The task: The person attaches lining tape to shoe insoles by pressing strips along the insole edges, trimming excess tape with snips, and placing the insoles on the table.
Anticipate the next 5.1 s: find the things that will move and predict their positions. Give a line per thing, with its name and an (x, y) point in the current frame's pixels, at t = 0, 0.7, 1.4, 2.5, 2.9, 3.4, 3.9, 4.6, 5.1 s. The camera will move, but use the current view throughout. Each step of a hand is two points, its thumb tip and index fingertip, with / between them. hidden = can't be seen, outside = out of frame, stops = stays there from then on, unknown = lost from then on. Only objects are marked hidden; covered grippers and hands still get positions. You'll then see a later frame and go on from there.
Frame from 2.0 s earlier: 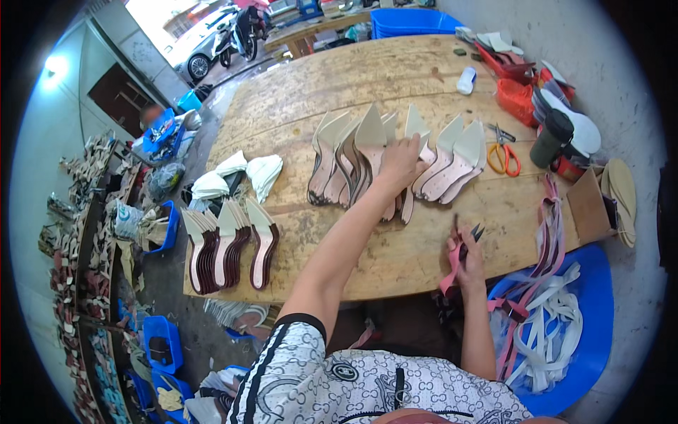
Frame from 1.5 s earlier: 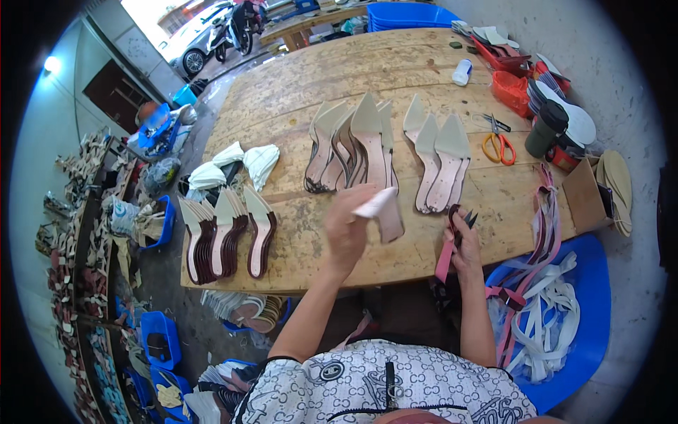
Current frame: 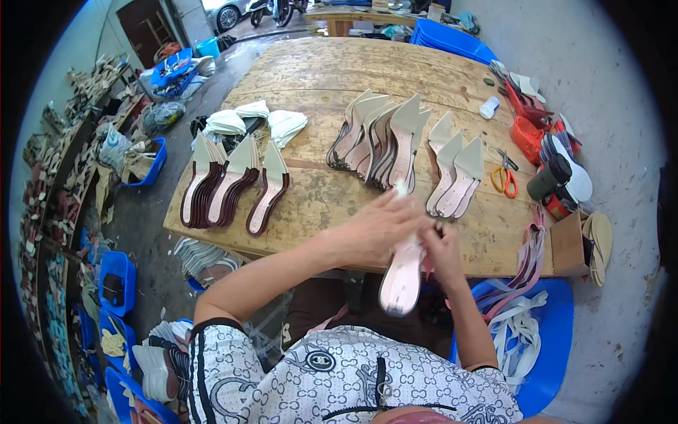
pink insole with pointed cream toe: (405, 258) (376, 230) (390, 276) (394, 297) (401, 295) (395, 250) (386, 275) (395, 236) (386, 270)
pink and maroon lining tape strip: (428, 265) (420, 206) (427, 236) (428, 240) (437, 237) (427, 211) (431, 229) (445, 242) (424, 250)
black thread snips: (439, 230) (405, 270) (437, 295) (453, 254) (459, 249) (437, 228) (453, 228) (443, 259) (434, 268)
left hand: (405, 242)/(417, 214) (386, 244)/(379, 261) (375, 307)/(373, 281) (397, 284)/(399, 292) (385, 293)/(379, 299) (399, 284)/(390, 234) (407, 296)/(416, 255) (417, 230)/(406, 195) (389, 207)/(386, 196)
right hand: (421, 228)/(418, 238) (397, 250)/(386, 257) (427, 277)/(436, 258) (449, 246)/(440, 256) (460, 242)/(448, 255) (435, 209)/(417, 198) (438, 216)/(422, 222) (427, 236)/(420, 233) (415, 253)/(404, 250)

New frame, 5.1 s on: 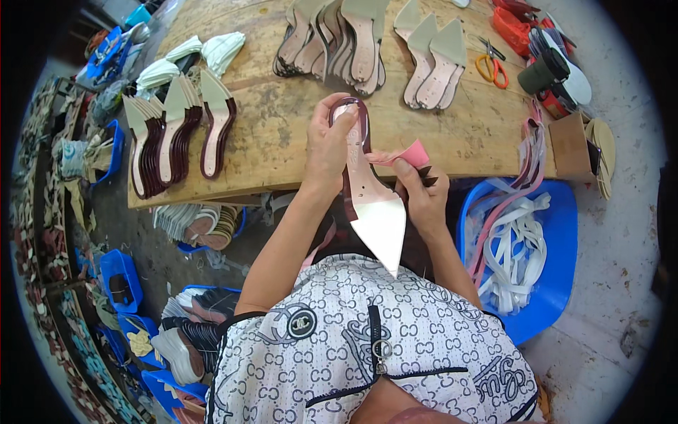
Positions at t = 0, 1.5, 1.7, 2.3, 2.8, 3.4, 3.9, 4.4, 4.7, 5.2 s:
pink insole with pointed cream toe: (366, 185) (393, 179) (380, 167) (421, 152) (387, 134) (355, 187) (373, 206) (348, 222) (351, 219) (316, 146)
pink and maroon lining tape strip: (408, 156) (391, 154) (392, 147) (451, 88) (405, 82) (379, 114) (391, 113) stops
black thread snips: (425, 177) (413, 157) (436, 156) (479, 117) (451, 160) (416, 208) (402, 195) (388, 184) (388, 180) (365, 144)
left hand: (353, 109)/(348, 97) (378, 221)/(384, 169) (370, 211)/(375, 164) (437, 233)/(421, 150) (401, 196)/(395, 125) (355, 240)/(370, 169) (374, 196)/(374, 199) (343, 252)/(341, 264) (353, 208)/(346, 203) (307, 113)/(308, 118)
right hand: (397, 161)/(383, 158) (409, 144)/(390, 149) (422, 145)/(400, 147) (457, 102)/(446, 92) (403, 92)/(407, 101) (397, 160)/(383, 158) (400, 175)/(392, 175) (368, 179)/(357, 187) (367, 169)/(348, 172) (339, 143)/(341, 160)

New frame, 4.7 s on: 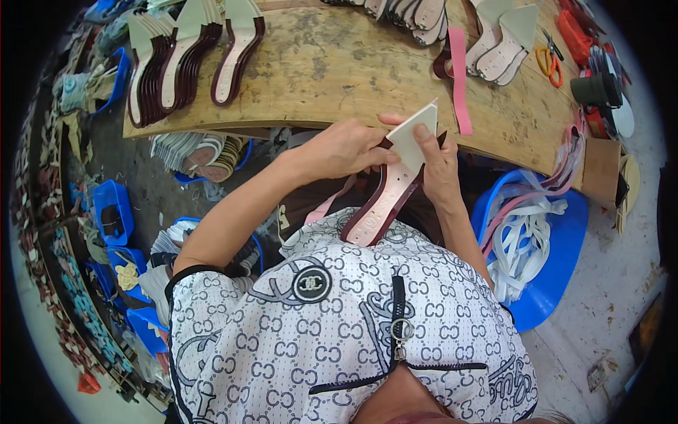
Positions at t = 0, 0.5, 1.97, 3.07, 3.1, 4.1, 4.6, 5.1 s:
pink insole with pointed cream toe: (397, 178) (381, 84) (240, 34) (237, 41) stops
pink and maroon lining tape strip: (458, 72) (458, 72) (457, 74) (506, 145) (507, 143) (513, 149) (457, 160) (457, 176)
black thread snips: (440, 142) (420, 95) (478, 132) (572, 154) (571, 154) (583, 141) (547, 152) (496, 167)
left hand: (387, 162)/(377, 154) (363, 42)/(359, 48) (255, 55)/(230, 39) (441, 159)/(442, 153) (441, 157)/(443, 151) (484, 152)/(480, 145) (473, 134)/(469, 136) (463, 151)/(454, 160)
right hand: (420, 124)/(394, 120) (391, 85)/(387, 105) (469, 124)/(478, 123) (601, 140)/(591, 133) (597, 139)/(588, 133) (576, 126)/(566, 127) (490, 160)/(473, 133) (487, 177)/(475, 184)

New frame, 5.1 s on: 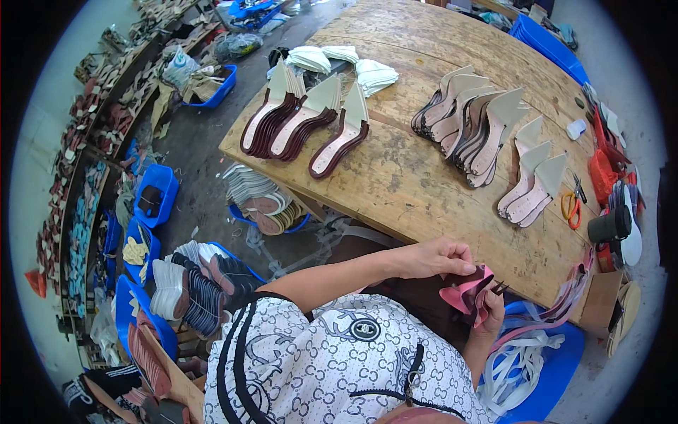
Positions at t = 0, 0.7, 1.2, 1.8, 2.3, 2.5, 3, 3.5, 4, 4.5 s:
pink and maroon lining tape strip: (466, 291) (441, 283) (453, 285) (470, 281) (526, 316) (516, 304) (496, 266) (468, 252) (469, 250) (500, 240)
black thread snips: (498, 289) (484, 292) (470, 267) (525, 294) (545, 325) (534, 311) (522, 254) (488, 243) (488, 239) (527, 231)
pink insole with pointed cream toe: hidden hidden hidden hidden hidden hidden hidden (477, 198) (479, 203) (492, 218)
pink insole with pointed cream toe: hidden hidden hidden hidden hidden hidden hidden (465, 196) (478, 194) (478, 194)
small stack of pink insoles: (534, 189) (534, 189) (534, 189) (534, 189) (537, 193) (517, 211) (515, 213) (511, 223) stops
left hand: (474, 271)/(467, 276) (440, 263)/(447, 255) (449, 269)/(458, 261) (445, 215)/(444, 191) (517, 224)/(517, 181) (480, 237)/(493, 202) (511, 219)/(512, 177) (504, 190)/(497, 169) (493, 182)/(486, 172) (477, 224)/(479, 217)
right hand: (489, 295)/(479, 301) (497, 286)/(486, 297) (462, 266)/(455, 268) (523, 283)/(513, 279) (548, 309)/(540, 306) (532, 295)/(524, 294) (517, 240)/(508, 238) (482, 231)/(472, 233) (483, 231)/(473, 233) (517, 219)/(511, 216)

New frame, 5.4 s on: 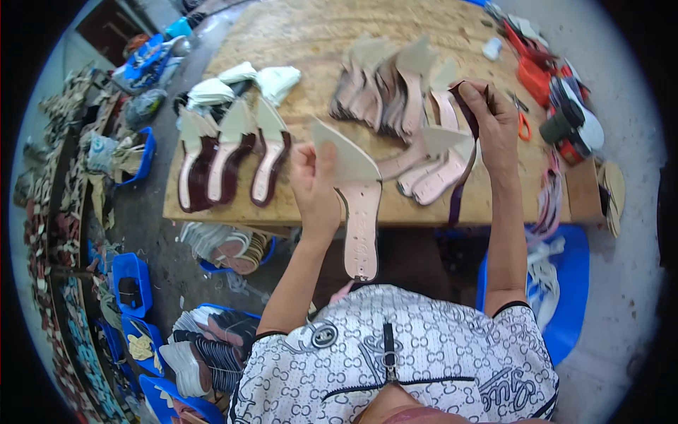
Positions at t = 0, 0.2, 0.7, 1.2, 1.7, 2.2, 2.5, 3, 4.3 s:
pink and maroon lining tape strip: (467, 148) (431, 215) (431, 231) (470, 217) (450, 233) (458, 217) (459, 229) (445, 226) (436, 244)
black thread snips: (488, 98) (451, 176) (459, 199) (491, 191) (486, 210) (479, 229) (474, 245) (464, 273) hidden
pink insole with pointed cream toe: (358, 199) (386, 209) (413, 218) (454, 200) (415, 226) (448, 211) (437, 250) (432, 246) (425, 266)
left hand: (325, 147)/(325, 153) (360, 148)/(366, 157) (397, 163)/(391, 168) (439, 162)/(427, 149) (411, 254)/(398, 238) (451, 258)/(434, 246) (415, 288)/(422, 242) (422, 282)/(426, 254) (419, 258)/(411, 265)
right hand: (466, 92)/(454, 87) (426, 169)/(419, 167) (439, 188)/(436, 192) (477, 180)/(478, 187) (481, 213)/(477, 215) (465, 217)/(450, 213) (480, 245)/(466, 240) (464, 249)/(452, 244) (478, 213)/(467, 223)

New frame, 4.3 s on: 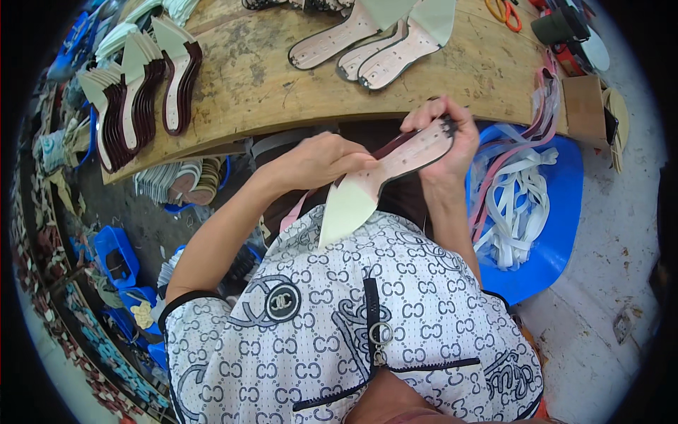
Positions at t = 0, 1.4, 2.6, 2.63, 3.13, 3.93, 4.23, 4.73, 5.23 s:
pink and maroon lining tape strip: (397, 142) (450, 116) (433, 89) (445, 82) (413, 97) (457, 112) (477, 105) (441, 99) (441, 149)
black thread snips: hidden (464, 145) hidden hidden hidden (466, 130) (500, 137) (454, 157) (428, 192)
pink insole with pointed cream toe: (383, 172) (331, 73) (381, 92) (394, 90) (406, 141) (428, 135) (422, 159) (405, 144) (352, 159)
left hand: (375, 162)/(368, 169) (392, 73)/(368, 9) (344, 53)/(362, 55) (344, 53)/(359, 53) (373, 178)/(394, 124) (449, 194)/(420, 146) (427, 221)/(413, 149) (408, 206)/(424, 123) (352, 217)/(377, 139)
right hand: (455, 101)/(439, 114) (425, 104)/(408, 98) (375, 141)/(402, 65) (391, 130)/(407, 62) (420, 96)/(395, 94) (452, 111)/(444, 117) (473, 122)/(467, 121) (463, 135)/(434, 141) (431, 173)/(419, 173)

